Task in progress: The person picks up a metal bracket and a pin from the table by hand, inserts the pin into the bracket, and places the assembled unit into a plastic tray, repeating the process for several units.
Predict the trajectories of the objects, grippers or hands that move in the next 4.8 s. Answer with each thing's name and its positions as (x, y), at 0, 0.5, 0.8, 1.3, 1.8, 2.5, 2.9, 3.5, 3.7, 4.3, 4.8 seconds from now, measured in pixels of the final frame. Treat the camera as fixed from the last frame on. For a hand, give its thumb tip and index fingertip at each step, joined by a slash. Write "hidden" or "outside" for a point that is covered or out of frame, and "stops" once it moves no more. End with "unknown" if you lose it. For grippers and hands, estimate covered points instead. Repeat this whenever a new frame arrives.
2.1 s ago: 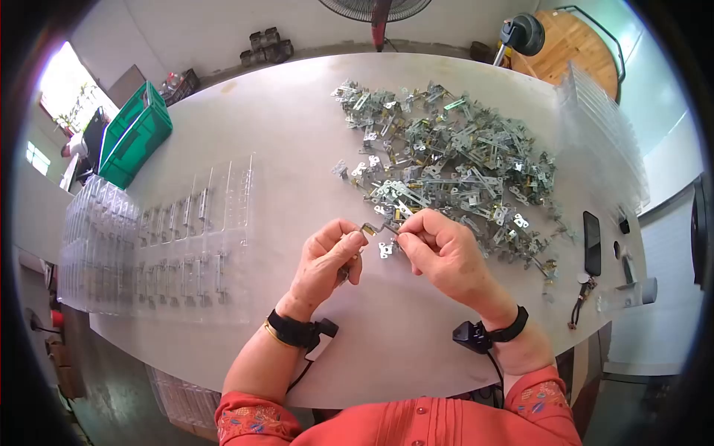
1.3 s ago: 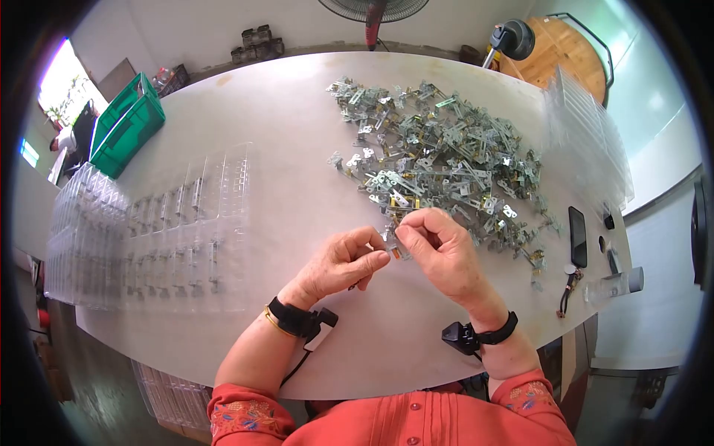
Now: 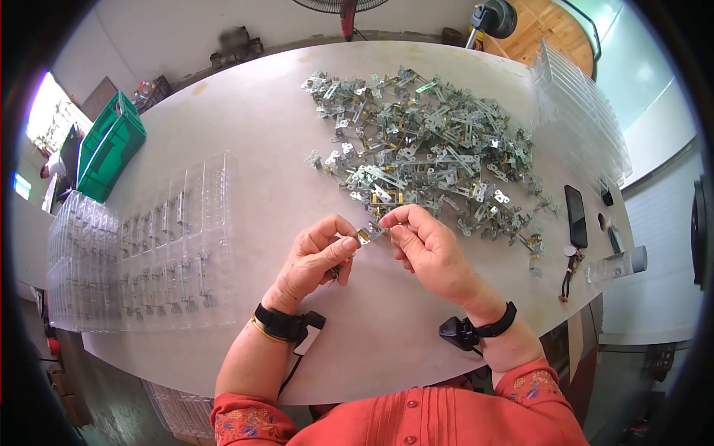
metal bracket with brass fittings: (349, 253) (362, 272) (352, 263) (358, 235) (344, 224) (345, 242) (352, 254) (349, 254) (340, 246) (350, 248) (357, 255)
thin metal pin: (380, 229) (384, 224) (387, 220) (392, 214) (383, 222) (371, 231) (371, 235) (392, 224) (376, 229) stops
left hand: (354, 236)/(355, 245) (370, 260)/(366, 267) (361, 245)/(361, 260) (337, 221)/(362, 232) (321, 215)/(340, 197) (345, 228)/(353, 234) (360, 243)/(361, 246) (354, 237)/(361, 244) (340, 225)/(351, 236) (348, 234)/(356, 239) (358, 253)/(359, 254)
right hand: (395, 228)/(388, 226) (388, 238)/(387, 250) (405, 228)/(409, 224) (395, 241)/(395, 233) (390, 232)/(382, 231) (381, 243)/(381, 243) (382, 243)/(380, 235) (398, 229)/(399, 230) (386, 240)/(387, 241) (387, 235)/(388, 236) (395, 230)/(381, 233)

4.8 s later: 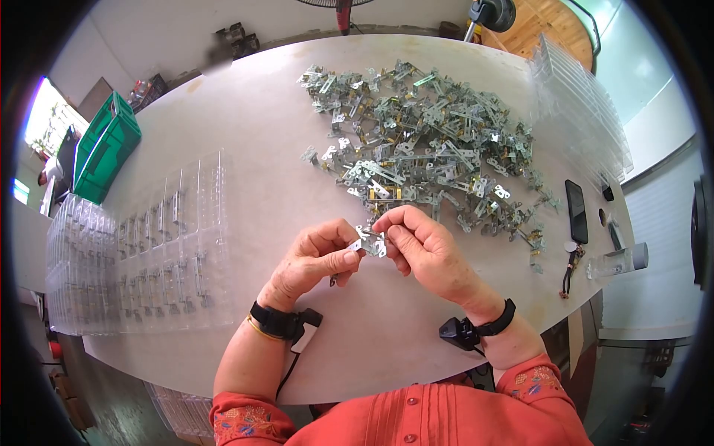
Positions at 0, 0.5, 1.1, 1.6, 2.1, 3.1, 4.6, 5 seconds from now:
metal bracket with brass fittings: (355, 253) (355, 270) (363, 262) (380, 258) (365, 232) (338, 216) (307, 216) (244, 200)
thin metal pin: (371, 230) (367, 244) (374, 234) (389, 216) (374, 230) (365, 238) (355, 256) (355, 256)
left hand: (355, 252)/(356, 252) (369, 272)/(363, 260) (373, 261)/(366, 249) (364, 250)/(381, 255) (350, 234)/(365, 220) (333, 218)/(339, 210) (305, 208)/(290, 216) (238, 190)/(228, 199)
right hand: (393, 228)/(379, 231) (377, 249)/(371, 248) (383, 238)/(380, 236) (398, 223)/(394, 221) (386, 241)/(383, 233) (376, 247)/(379, 247) (367, 259)/(369, 266) unknown

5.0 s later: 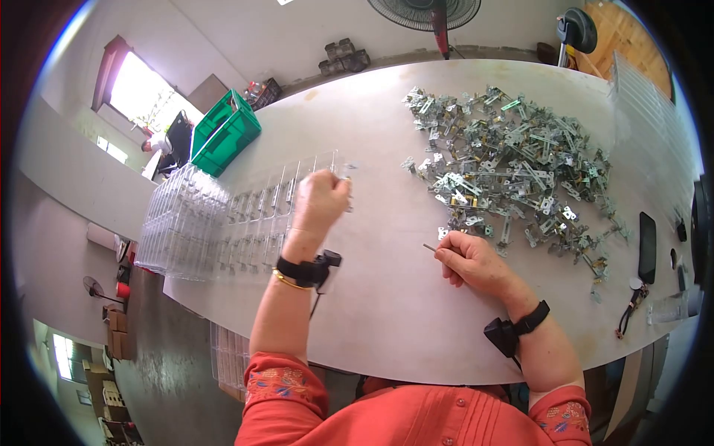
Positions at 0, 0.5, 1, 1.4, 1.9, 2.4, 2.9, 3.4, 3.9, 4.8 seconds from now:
metal bracket with brass fittings: (348, 187) (298, 188) (306, 190) stops
metal bracket with brass fittings: hidden hidden hidden hidden hidden hidden hidden hidden (480, 166) (415, 247)
thin metal pin: (429, 248) (429, 248) (429, 247) (427, 254) (426, 273) (433, 298) (430, 297) (430, 293) (431, 294) (433, 287)
left hand: (345, 182)/(336, 189) (299, 188)/(292, 191) (305, 190)/(298, 190) (330, 180)/(320, 181) (449, 186)/(445, 180) (475, 205)/(473, 201) (476, 201)/(478, 197) (468, 196)/(461, 191) (484, 141)/(478, 138) (418, 239)/(413, 238)

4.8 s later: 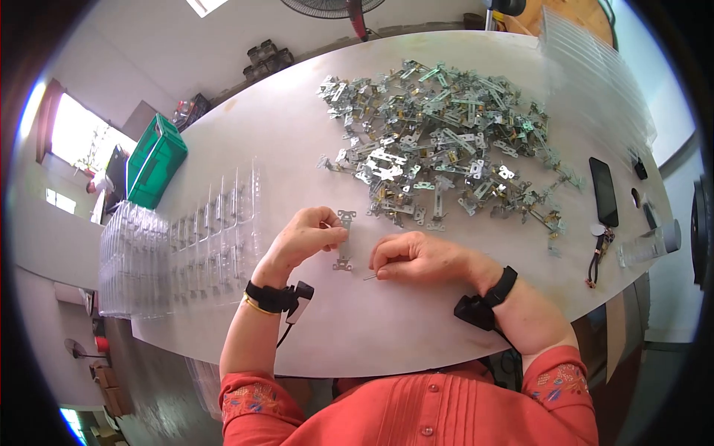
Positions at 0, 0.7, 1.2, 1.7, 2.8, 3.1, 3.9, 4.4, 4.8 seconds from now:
metal bracket with brass fittings: (345, 240) (354, 247) (333, 231) (340, 231) (335, 237) (334, 239) (354, 244) (359, 257) (335, 252)
thin metal pin: (369, 278) (367, 266) (349, 210) (355, 216) (355, 213) (357, 216) (360, 225) (366, 219) (347, 233)
left hand: (345, 231)/(340, 231) (355, 225)/(360, 233) (332, 213)/(339, 221) (340, 220)/(344, 224) (332, 218)/(340, 226) (335, 219)/(340, 226) (354, 239)/(351, 242) (362, 253)/(360, 258) (339, 227)/(352, 240)
right hand: (384, 279)/(380, 276) (380, 267)/(375, 267) (357, 219)/(360, 222) (364, 222)/(366, 221) (366, 221)/(368, 220) (368, 224)/(369, 221) (375, 223)/(367, 226) (368, 229)/(372, 231) (358, 245)/(358, 241)

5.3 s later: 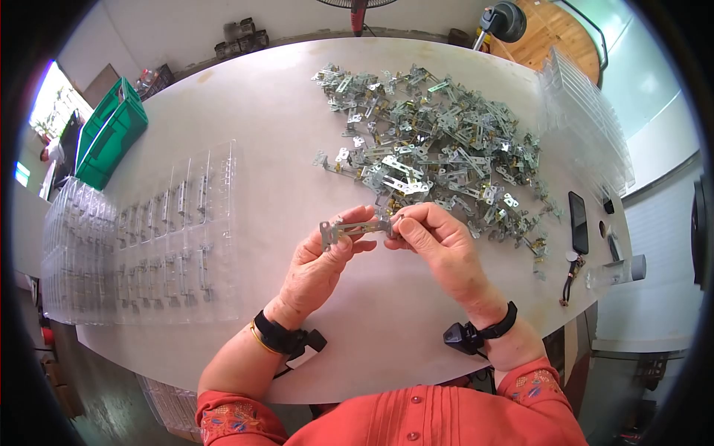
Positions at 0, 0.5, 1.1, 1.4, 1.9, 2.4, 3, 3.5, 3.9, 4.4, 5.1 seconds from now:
metal bracket with brass fittings: (357, 229) (353, 247) (359, 245) (363, 246) (372, 259) (356, 244) (362, 244) (374, 252) (378, 264) (358, 244) (355, 257)
thin metal pin: (396, 217) (383, 233) (378, 235) (376, 236) (386, 236) (383, 226) (387, 229) (387, 236) (387, 250) (382, 238) (368, 251)
left hand: (343, 237)/(358, 206) (349, 236)/(363, 238) (350, 237)/(365, 236) (359, 245)/(366, 240) (375, 261)/(380, 255) (344, 232)/(363, 234) (351, 240)/(364, 238) (367, 256)/(373, 252) (376, 269)/(379, 261) (358, 246)/(353, 240) (347, 261)/(337, 259)
right hand: (407, 222)/(398, 222) (392, 245)/(390, 238) (391, 244)/(391, 235) (390, 247)/(392, 227) (393, 244)/(391, 240) (394, 236)/(393, 228) (397, 236)/(395, 228) (403, 232)/(387, 241) (393, 251)/(393, 252) (393, 242)/(389, 234) (387, 253)/(390, 248)

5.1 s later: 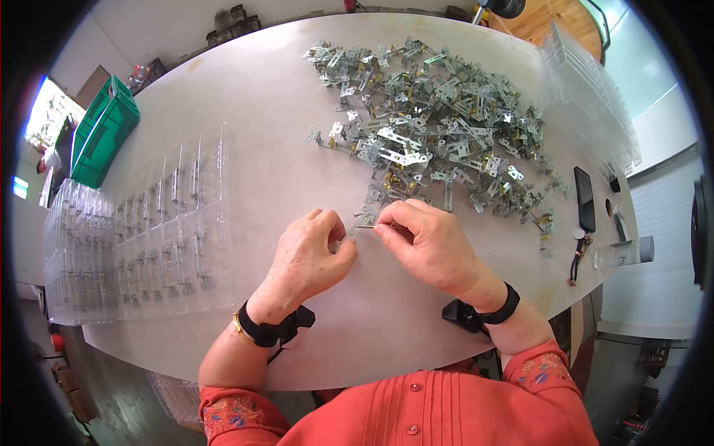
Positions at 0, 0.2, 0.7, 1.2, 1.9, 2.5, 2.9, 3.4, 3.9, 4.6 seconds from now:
metal bracket with brass fittings: (349, 234) (354, 233) (363, 236) (351, 229) (302, 209) (213, 261) (218, 257) (220, 256) (204, 257) (204, 257)
thin metal pin: (365, 227) (369, 230) (368, 240) (366, 232) (362, 276) (361, 275) (362, 275) (362, 275) (365, 282) (370, 284)
left hand: (343, 239)/(333, 238) (350, 243)/(337, 242) (358, 247)/(344, 247) (356, 237)/(338, 231) (304, 218)/(291, 222) (211, 257)/(207, 269) (217, 253)/(209, 264) (220, 252)/(210, 266) (326, 239)/(308, 239) (418, 166)/(412, 150)
right hand: (385, 229)/(388, 224) (383, 231)/(389, 230) (378, 246)/(384, 243) (381, 233)/(386, 234) (374, 272)/(379, 278) (374, 270)/(380, 278) (374, 269)/(380, 277) (374, 269)/(380, 278) (379, 275)/(382, 283) (383, 280)/(387, 283)

